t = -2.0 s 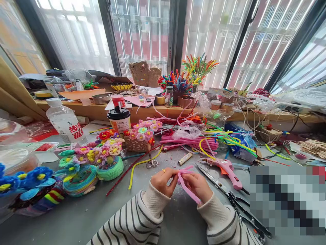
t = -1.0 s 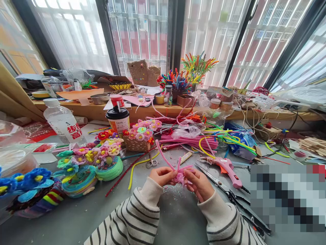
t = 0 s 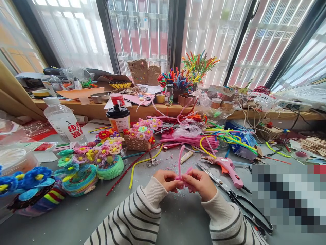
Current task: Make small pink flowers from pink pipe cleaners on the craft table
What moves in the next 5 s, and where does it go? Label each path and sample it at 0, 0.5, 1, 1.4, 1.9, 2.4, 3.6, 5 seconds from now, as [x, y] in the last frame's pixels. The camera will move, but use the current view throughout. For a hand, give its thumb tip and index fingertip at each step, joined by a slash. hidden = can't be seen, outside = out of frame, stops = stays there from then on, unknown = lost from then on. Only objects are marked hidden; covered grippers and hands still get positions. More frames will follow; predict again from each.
pink pipe cleaner flower: [180, 179] [182, 182] [180, 177] [182, 188] [179, 175] [181, 175] stops
left hand: [185, 184]/[183, 185] [184, 185]/[180, 187] [181, 174]/[179, 175] [186, 189]/[181, 190] [178, 171]/[173, 171] [182, 175]/[178, 172] stops
right hand: [183, 175]/[186, 182] [186, 172]/[185, 179] [185, 178]/[186, 180] [187, 176]/[188, 182] [185, 179]/[184, 175] [186, 174]/[184, 173] [187, 175]/[182, 171] [183, 173]/[183, 176]

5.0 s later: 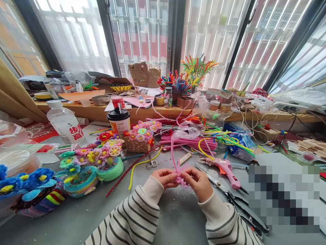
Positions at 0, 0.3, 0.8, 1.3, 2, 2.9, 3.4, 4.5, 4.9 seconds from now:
left hand: [179, 174]/[177, 175] [178, 174]/[176, 175] [179, 175]/[176, 176] [178, 177]/[183, 175] [179, 175]/[177, 176] [180, 174]/[178, 175] [178, 173]/[176, 173] [183, 186]/[179, 178] [183, 181]/[179, 176]

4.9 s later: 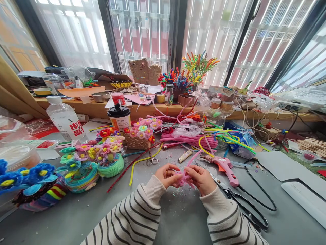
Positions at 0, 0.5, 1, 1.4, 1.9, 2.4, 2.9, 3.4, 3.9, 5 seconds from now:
pink pipe cleaner flower: [183, 178] [179, 175] [182, 182] [180, 176] [180, 177] [180, 174] stops
left hand: [183, 178]/[179, 173] [177, 168]/[175, 171] [185, 184]/[178, 183] [180, 171]/[174, 174] [180, 173]/[178, 175] [180, 171]/[178, 171] [179, 169]/[177, 171] [179, 169]/[175, 171] [180, 171]/[175, 170] [180, 172]/[175, 171]
right hand: [186, 169]/[186, 172] [184, 174]/[184, 171] [183, 174]/[186, 180] [187, 172]/[187, 169] [186, 171]/[188, 172] [186, 170]/[185, 162] [186, 175]/[179, 171] [185, 175]/[180, 171] [185, 171]/[184, 170] [186, 172]/[183, 168]

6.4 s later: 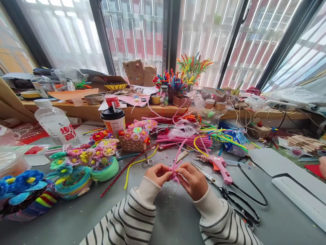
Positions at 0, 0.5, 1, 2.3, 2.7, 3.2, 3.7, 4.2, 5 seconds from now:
left hand: [175, 172]/[171, 172] [173, 174]/[179, 175] [173, 172]/[171, 170] [177, 175]/[173, 173] [175, 172]/[171, 169] [175, 174]/[173, 171] [177, 175]/[174, 176] [178, 178]/[173, 181] [176, 174]/[173, 177]
right hand: [179, 175]/[174, 172] [176, 172]/[177, 178] [178, 176]/[175, 172] [178, 171]/[178, 175] [177, 171]/[176, 173] [178, 170]/[178, 172] [176, 171]/[177, 174] [180, 170]/[179, 175] [180, 169]/[182, 170]

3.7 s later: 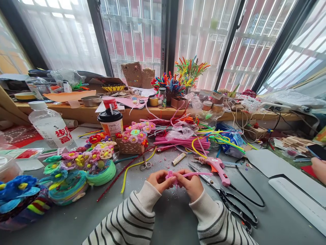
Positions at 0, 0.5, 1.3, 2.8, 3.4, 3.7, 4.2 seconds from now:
right hand: [175, 174]/[175, 177] [179, 173]/[178, 177] [179, 172]/[180, 172] [178, 174]/[178, 175] [175, 174]/[176, 178] stops

